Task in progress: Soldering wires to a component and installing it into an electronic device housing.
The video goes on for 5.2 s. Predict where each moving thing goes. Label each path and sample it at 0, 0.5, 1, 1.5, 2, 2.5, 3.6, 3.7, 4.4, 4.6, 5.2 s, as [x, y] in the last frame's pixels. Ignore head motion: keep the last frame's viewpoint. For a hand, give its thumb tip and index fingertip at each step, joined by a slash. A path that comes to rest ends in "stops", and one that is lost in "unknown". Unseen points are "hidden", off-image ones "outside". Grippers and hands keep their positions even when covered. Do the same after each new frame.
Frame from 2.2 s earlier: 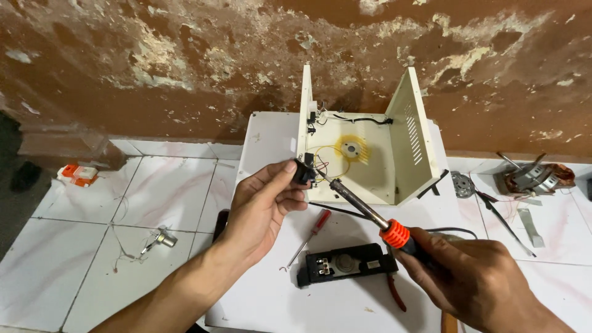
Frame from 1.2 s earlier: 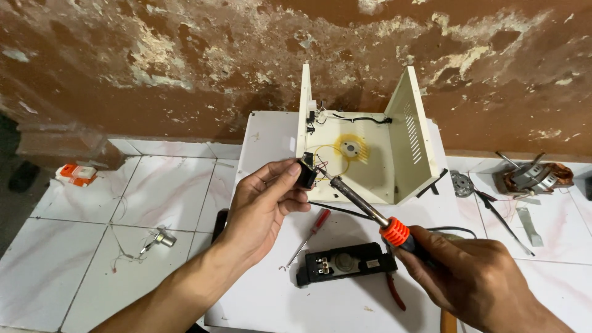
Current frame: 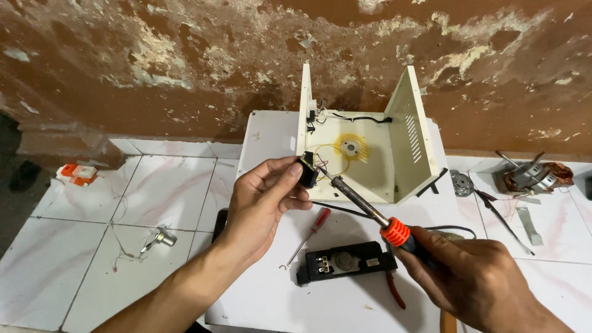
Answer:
soldering iron with orange and black handle: [396, 232] [400, 229] [400, 228] [402, 224] [402, 225] [408, 222] [403, 231] [402, 234] [418, 233] [414, 237] [411, 235]
small black switch with yellow label: [306, 173] [305, 171] [305, 170] [306, 171] [309, 169] [308, 171] [306, 172] [306, 173] [292, 166] [300, 171] [313, 181]
left hand: [297, 173]/[300, 161] [300, 175]/[296, 160] [300, 174]/[300, 159] [303, 175]/[300, 159] [307, 180]/[302, 158] [308, 181]/[302, 161] [305, 181]/[298, 159] [305, 182]/[299, 161] [291, 175]/[291, 150] [295, 178]/[305, 154] [303, 187]/[315, 164]
right hand: [399, 258]/[416, 226] [414, 253]/[404, 233] [408, 248]/[404, 232] [403, 249]/[414, 229] [416, 243]/[404, 230] [416, 246]/[418, 222] [410, 255]/[399, 229] [411, 258]/[400, 233] [426, 257]/[428, 230] [423, 260]/[426, 231] [419, 258]/[425, 232]

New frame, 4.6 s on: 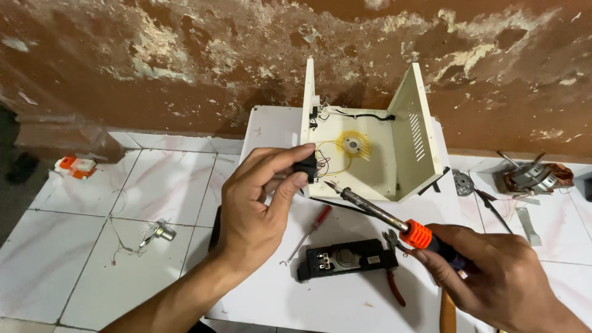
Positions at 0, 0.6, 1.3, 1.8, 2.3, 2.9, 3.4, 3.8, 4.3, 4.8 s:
soldering iron with orange and black handle: [416, 235] [414, 233] [420, 233] [416, 232] [420, 226] [394, 233] [391, 233] [392, 230] [390, 230] [404, 216]
small black switch with yellow label: [305, 166] [318, 177] [317, 176] [321, 181] [324, 181] [347, 202] stops
left hand: [300, 173]/[310, 149] [307, 182]/[320, 160] [300, 177]/[319, 162] [304, 182]/[323, 169] [318, 189]/[323, 170] [346, 211]/[340, 196] stops
right hand: [425, 258]/[429, 229] [421, 255]/[428, 229] [425, 256]/[435, 231] [422, 255]/[429, 229] [427, 250]/[431, 230] [396, 256]/[398, 236] [392, 254]/[395, 235] [392, 250]/[394, 226] [391, 248]/[390, 228] [401, 238]/[408, 226]

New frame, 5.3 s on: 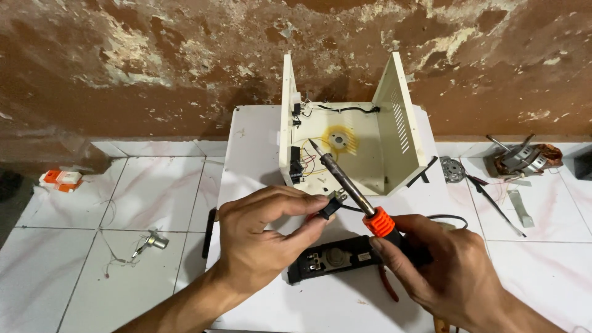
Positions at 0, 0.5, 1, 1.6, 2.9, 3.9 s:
soldering iron with orange and black handle: [379, 222] [381, 215] [385, 213] [381, 206] [391, 193] [365, 211]
small black switch with yellow label: [330, 207] [329, 206] [325, 188] [332, 200] [316, 188] [330, 203]
left hand: [325, 212]/[320, 203] [330, 214]/[320, 201] [311, 191]/[321, 171] [317, 199]/[329, 183] [304, 188]/[315, 169] [319, 200]/[329, 197]
right hand: [381, 243]/[382, 225] [383, 237]/[388, 225] [385, 237]/[387, 225] [380, 229]/[383, 210] [391, 218]/[402, 206] [371, 234]/[380, 208]

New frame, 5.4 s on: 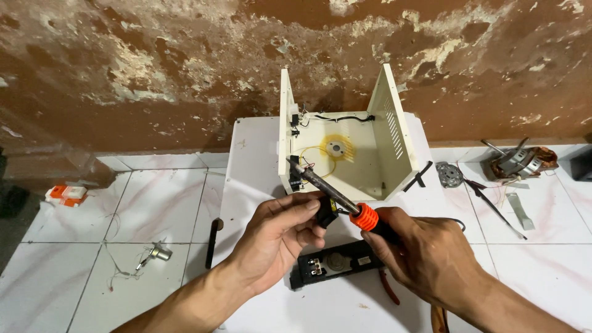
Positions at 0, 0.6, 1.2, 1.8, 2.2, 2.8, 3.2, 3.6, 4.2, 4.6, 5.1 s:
soldering iron with orange and black handle: [364, 217] [366, 214] [364, 209] [369, 213] [370, 215] [370, 205] [421, 177] [463, 169] [495, 172] [403, 190] [367, 195]
small black switch with yellow label: [327, 211] [328, 212] [325, 207] [328, 211] [324, 207] [372, 186] [404, 235] [404, 235] [399, 204] [320, 192] [308, 182]
left hand: [316, 209]/[321, 202] [316, 209]/[320, 205] [313, 205]/[320, 200] [315, 209]/[325, 201] [311, 204]/[323, 194] [312, 204]/[322, 194] [319, 218]/[300, 250] [400, 254]/[394, 222] [397, 218]/[395, 203] [319, 197]/[326, 170] [305, 196]/[303, 166]
right hand: [372, 237]/[379, 217] [373, 232]/[383, 215] [373, 225]/[383, 205] [372, 230]/[385, 215] [372, 232]/[386, 215] [371, 228]/[388, 209] [417, 199]/[433, 202] [456, 187]/[462, 185] [489, 194]/[479, 198] [406, 218]/[395, 211] [375, 216]/[360, 214]

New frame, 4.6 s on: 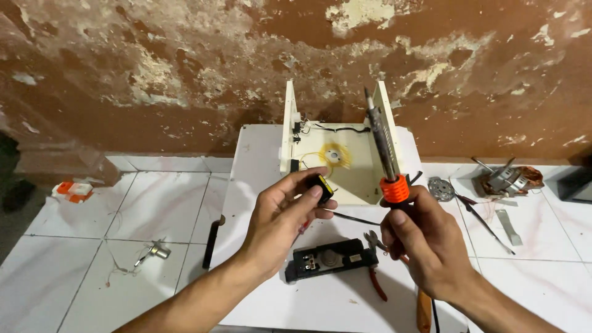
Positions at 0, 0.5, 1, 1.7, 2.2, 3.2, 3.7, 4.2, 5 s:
soldering iron with orange and black handle: [395, 189] [363, 193] [364, 196] [350, 209] stops
small black switch with yellow label: [320, 188] [310, 179] [298, 170] [310, 177] [309, 181] stops
left hand: [319, 191]/[326, 169] [307, 190]/[306, 164] [300, 184]/[290, 152] [309, 184]/[301, 172] [309, 188]/[299, 178] [310, 189]/[297, 183] stops
right hand: [397, 213]/[387, 209] [369, 212]/[356, 212] [370, 212]/[355, 221] [354, 227]/[351, 236] [354, 226]/[348, 236] [356, 227]/[349, 226] [354, 227]/[353, 230] [354, 227]/[359, 227] [357, 229]/[358, 216]

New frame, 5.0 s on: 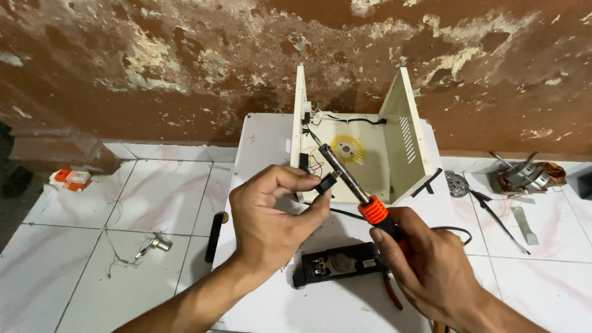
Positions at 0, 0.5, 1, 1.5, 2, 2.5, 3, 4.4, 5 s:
soldering iron with orange and black handle: [373, 210] [371, 209] [370, 209] [371, 209] [369, 210] [389, 196] [375, 206] [373, 209] [386, 198]
small black switch with yellow label: [326, 183] [323, 181] [322, 181] [323, 181] [325, 181] [321, 181] [323, 183] [323, 182] [316, 168]
left hand: [329, 195]/[315, 188] [330, 195]/[311, 187] [329, 194]/[313, 183] [329, 195]/[312, 184] [329, 194]/[312, 184] [324, 193]/[308, 187] [325, 191]/[310, 183] [325, 193]/[310, 184] [315, 176]/[301, 150]
right hand: [379, 235]/[380, 219] [377, 235]/[378, 217] [378, 235]/[380, 215] [378, 235]/[380, 214] [377, 235]/[380, 212] [391, 224]/[397, 204] [382, 235]/[387, 210] [380, 237]/[384, 212] [391, 226]/[396, 208]

